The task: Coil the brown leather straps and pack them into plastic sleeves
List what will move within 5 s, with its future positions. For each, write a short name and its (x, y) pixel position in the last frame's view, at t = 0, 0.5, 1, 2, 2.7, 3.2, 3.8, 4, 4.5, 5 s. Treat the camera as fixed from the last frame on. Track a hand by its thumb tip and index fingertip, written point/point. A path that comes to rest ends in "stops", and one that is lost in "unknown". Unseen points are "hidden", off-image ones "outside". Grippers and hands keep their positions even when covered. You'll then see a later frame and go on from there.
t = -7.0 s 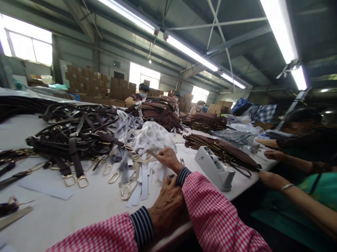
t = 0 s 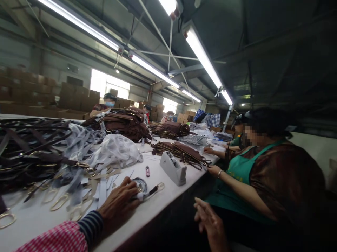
coiled strap in plastic sleeve: (140, 188) (147, 174) (147, 176) (147, 177) (146, 174) (146, 173) (148, 174) (146, 179) (147, 184) (151, 195)
tan and white paper strip: (141, 197) (149, 177) (150, 179) (150, 179) (148, 176) (148, 174) (149, 173) (146, 179) (152, 175) (151, 184)
piece of clear tape: hidden hidden hidden (187, 174) (175, 178) (150, 174) (151, 174) (149, 174) hidden hidden
left hand: (139, 199)/(140, 196) (150, 176)/(149, 180) (150, 181)/(151, 183) (151, 180)/(149, 181) (149, 176)/(149, 180) (149, 175)/(148, 181) (150, 175)/(147, 183) (150, 173)/(148, 181) (150, 174)/(150, 180) (153, 189)/(152, 189)
right hand: (198, 210)/(192, 202) (188, 165)/(188, 169) (182, 162)/(183, 164) (186, 172)/(189, 173) (173, 179)/(177, 181) (149, 172)/(153, 177) (151, 172)/(155, 176) (152, 171)/(156, 175) (154, 178)/(153, 173) (160, 182)/(156, 184)

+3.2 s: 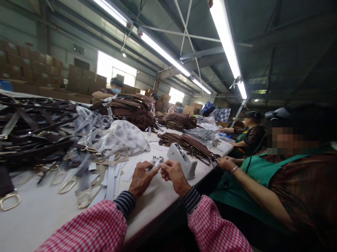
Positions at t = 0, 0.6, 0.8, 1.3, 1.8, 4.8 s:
coiled strap in plastic sleeve: (155, 164) (158, 165) (155, 170) (157, 176) (161, 188) hidden
tan and white paper strip: (157, 165) (158, 165) (156, 171) (162, 167) (161, 177) hidden
left hand: (159, 166)/(157, 172) (160, 166)/(156, 174) (160, 165)/(158, 173) (160, 166)/(160, 172) (165, 183)/(163, 183) (91, 146)/(89, 147)
right hand: (159, 164)/(163, 169) (161, 164)/(165, 168) (162, 163)/(165, 167) (163, 170)/(163, 165) (170, 175)/(166, 177) unknown

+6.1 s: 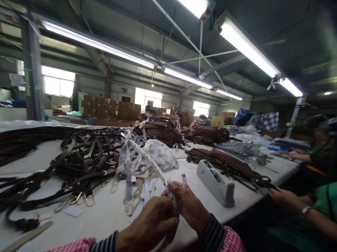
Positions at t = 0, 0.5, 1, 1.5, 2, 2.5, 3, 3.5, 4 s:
strap in plastic sleeve with gold buckle: (170, 193) (186, 207) (202, 221) (222, 222) (213, 225) (224, 238) (224, 239) (223, 251) outside
left hand: (176, 220)/(168, 223) (174, 201)/(167, 201) (191, 206)/(177, 206) (197, 209)/(181, 211) (172, 206)/(162, 211) (207, 220)/(191, 223) (208, 230)/(194, 237) outside outside
right hand: (171, 183)/(168, 192) (259, 206)/(249, 207) outside/(245, 245) (248, 246)/(241, 237) outside/(265, 245) outside (251, 251)/outside outside outside

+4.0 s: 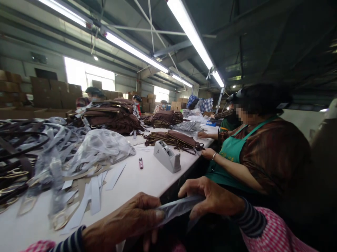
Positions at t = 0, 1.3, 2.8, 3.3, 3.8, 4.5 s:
strap in plastic sleeve with gold buckle: (176, 208) (158, 187) (156, 191) (166, 198) (157, 205) (165, 225)
left hand: (167, 213)/(159, 229) (168, 172)/(170, 179) (161, 200)/(160, 204) (164, 178)/(171, 205) (165, 209)/(163, 220) (163, 224)/outside
right hand: (190, 219)/(183, 202) (160, 189)/(159, 201) unknown

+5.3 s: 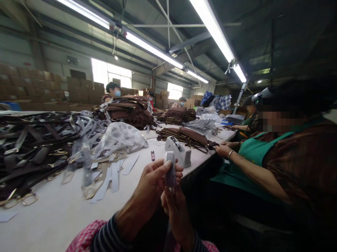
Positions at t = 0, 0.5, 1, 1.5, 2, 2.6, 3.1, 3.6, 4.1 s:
strap in plastic sleeve with gold buckle: (171, 172) (157, 179) (153, 181) (158, 180) (153, 180) (147, 177) (150, 174) (152, 169) (149, 169)
left hand: (172, 160)/(177, 164) (162, 191)/(158, 192) (158, 190)/(147, 192) (160, 191)/(155, 186) (156, 190)/(154, 182) (142, 187)/(150, 180) (142, 180)/(147, 180) (152, 176)/(150, 180) (152, 178)/(150, 178)

